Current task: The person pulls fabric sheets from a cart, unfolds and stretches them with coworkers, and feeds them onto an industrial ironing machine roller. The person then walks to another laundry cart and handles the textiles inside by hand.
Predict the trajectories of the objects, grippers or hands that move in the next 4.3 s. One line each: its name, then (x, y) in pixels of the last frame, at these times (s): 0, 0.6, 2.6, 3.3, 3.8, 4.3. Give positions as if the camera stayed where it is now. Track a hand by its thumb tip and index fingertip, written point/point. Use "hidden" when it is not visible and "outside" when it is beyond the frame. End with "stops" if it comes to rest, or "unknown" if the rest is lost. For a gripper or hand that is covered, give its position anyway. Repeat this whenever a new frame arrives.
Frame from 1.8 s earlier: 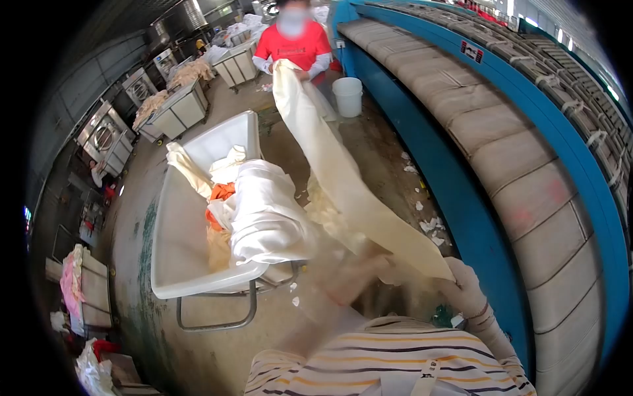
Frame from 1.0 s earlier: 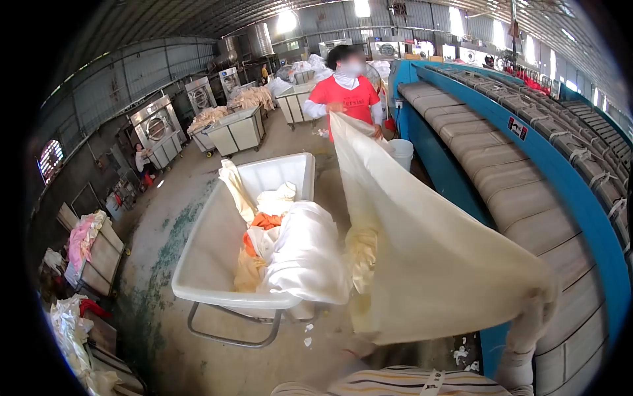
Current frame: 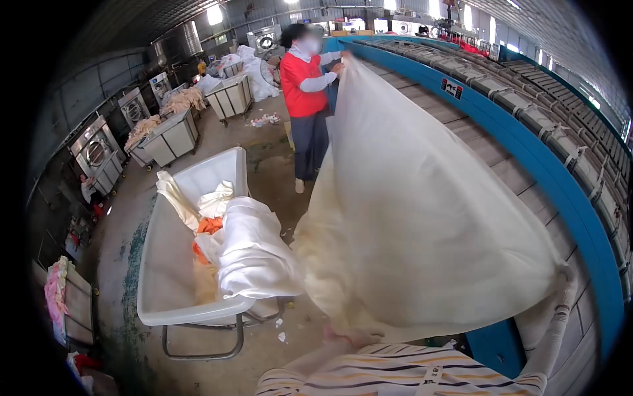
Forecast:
cream fabric sheet: (415, 218) (417, 221) (373, 121) (373, 121) (373, 121) hidden
white fabric sheet: (254, 252) (254, 252) (299, 174) (317, 198) (286, 250) (323, 223)
left hand: (379, 337)/(382, 335) (305, 323)/(293, 314) (236, 129)/(232, 124) (366, 267)/(374, 261) (303, 277)/(303, 261) (330, 294)/(335, 290)
right hand: (564, 273)/(562, 268) (523, 257)/(534, 240) (482, 141)/(494, 146) (326, 263)/(328, 259) (369, 278)/(362, 262) (369, 311)/(364, 304)

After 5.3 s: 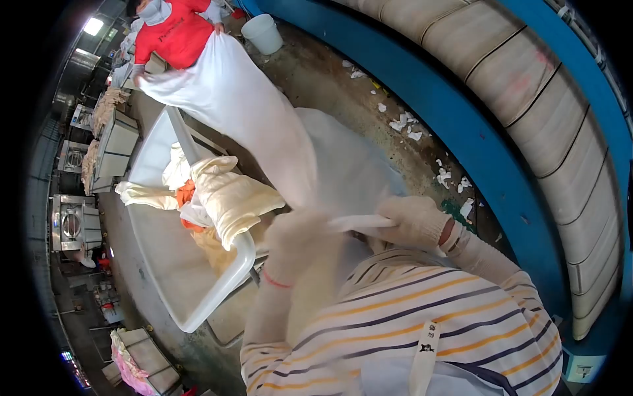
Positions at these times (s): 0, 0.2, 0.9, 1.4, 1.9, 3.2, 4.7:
white fabric sheet: (282, 148) (281, 156) (350, 65) (383, 66) (411, 50) (278, 36) (278, 36)
cream fabric sheet: (232, 198) (232, 198) (232, 198) (232, 198) (232, 198) (209, 185) outside
left hand: (321, 227)/(323, 210) (241, 224)/(241, 219) (284, 205)/(279, 196) (438, 222)/(443, 209) (507, 222)/(520, 211) (236, 138)/(228, 131) outside
right hand: (380, 234)/(379, 221) (388, 236)/(386, 228) (583, 68)/(571, 50) (578, 113)/(581, 101) (462, 208)/(460, 198) (245, 144)/(246, 118) unknown

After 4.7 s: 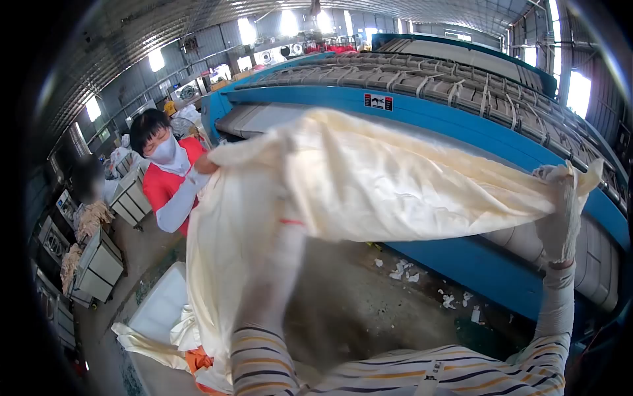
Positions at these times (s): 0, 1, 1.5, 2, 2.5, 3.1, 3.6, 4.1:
cream fabric sheet: (331, 178) (403, 297) (424, 343) (428, 352) (471, 338) (463, 380) (481, 273) (493, 263)
left hand: (291, 163)/(300, 142) (471, 319)/(466, 308) (459, 363)/(464, 352) (333, 394)/(322, 388) (545, 355)/(546, 347) (524, 348)/(521, 342) (518, 361)/(513, 354) (540, 342)/(539, 331)
right hand: (566, 182)/(561, 162) (536, 262)/(530, 241) (548, 281)/(545, 252) (590, 288)/(590, 261) (593, 211)/(586, 200) (569, 355)/(565, 355) (587, 216)/(582, 212) (583, 230)/(583, 222)

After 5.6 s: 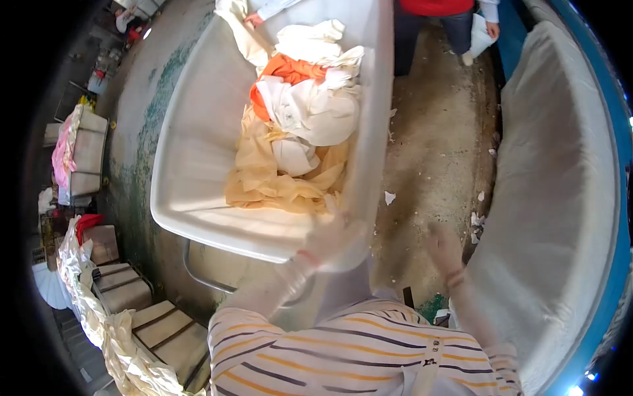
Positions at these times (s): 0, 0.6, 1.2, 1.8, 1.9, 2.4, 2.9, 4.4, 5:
pale peach fabric sheet: (272, 178) (277, 177) (270, 144) (436, 167) (444, 171) (530, 197) (549, 187) (567, 321) (541, 341)
left hand: (361, 230)/(340, 214) (262, 171)/(268, 175) (289, 170)/(289, 169) (449, 226)/(445, 204) (433, 213)/(427, 196) (482, 181)/(480, 148) (434, 46)/(427, 36) (502, 348)/(513, 330) (493, 374)/(500, 359)
right hand: (427, 237)/(433, 224) (345, 130)/(342, 115) (348, 123)/(341, 105) (470, 170)/(454, 155) (513, 193)/(506, 177) (550, 212)/(554, 196) (612, 261)/(614, 251) (524, 355)/(530, 346) (527, 323)/(528, 316)

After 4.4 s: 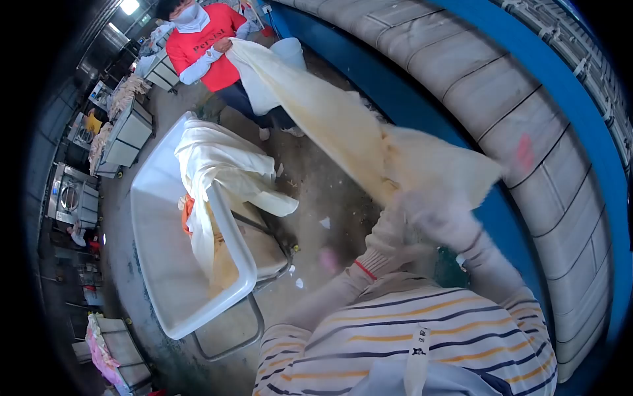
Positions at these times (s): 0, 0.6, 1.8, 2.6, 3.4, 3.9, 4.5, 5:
pale peach fabric sheet: (361, 139) (297, 193) (357, 113) (438, 98) (326, 43) (326, 43) (326, 43) hidden
ivory fabric sheet: (208, 183) (208, 183) (208, 183) (208, 183) (211, 202) (212, 208) (255, 182) (196, 201)
left hand: (421, 235)/(413, 210) (282, 264)/(268, 247) (375, 260)/(378, 243) (485, 232)/(499, 217) (205, 181)/(178, 184) (226, 176)/(220, 172) (195, 169)/(193, 166) (122, 183)/(111, 177)
right hand: (418, 215)/(411, 201) (414, 189)/(406, 184) (560, 176)/(557, 156) (501, 168)/(513, 141) (350, 166)/(349, 154) (295, 164)/(299, 148) (292, 165)/(290, 160) (260, 176)/(257, 143)

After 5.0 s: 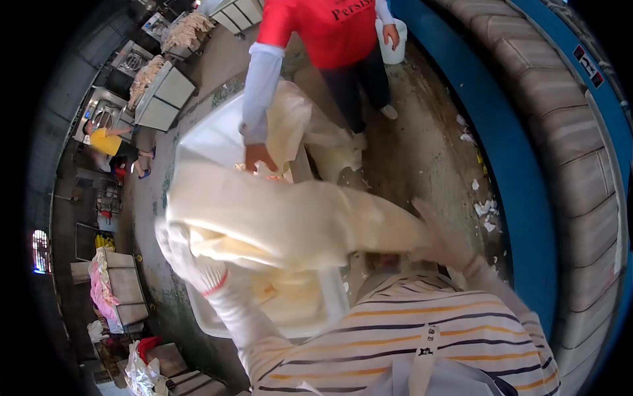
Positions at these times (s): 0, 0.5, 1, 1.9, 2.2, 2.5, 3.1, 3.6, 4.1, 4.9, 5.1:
ivory fabric sheet: (287, 223) (326, 131) (480, 170) (486, 248) (491, 284) (494, 313) (512, 314) (534, 220) (564, 216) (503, 93) (513, 97)
ivory fabric sheet: (302, 129) (302, 129) (302, 129) (302, 129) (302, 129) (302, 129) (302, 129) (302, 129) (302, 129) (298, 113) (326, 116)
left hand: (190, 229)/(166, 215) (186, 46)/(204, 33) (468, 245)/(472, 216) (500, 328)/(502, 324) (503, 356)/(507, 332) (506, 333)/(513, 313) (453, 325)/(462, 316) (496, 323)/(506, 314) (520, 331)/(529, 327) (289, 142)/(285, 146) (367, 131)/(369, 120)
right hand: (413, 254)/(417, 206) (453, 182)/(451, 166) (527, 255)/(525, 247) (513, 306)/(514, 297) (583, 314)/(581, 307) outside/(532, 386) unknown

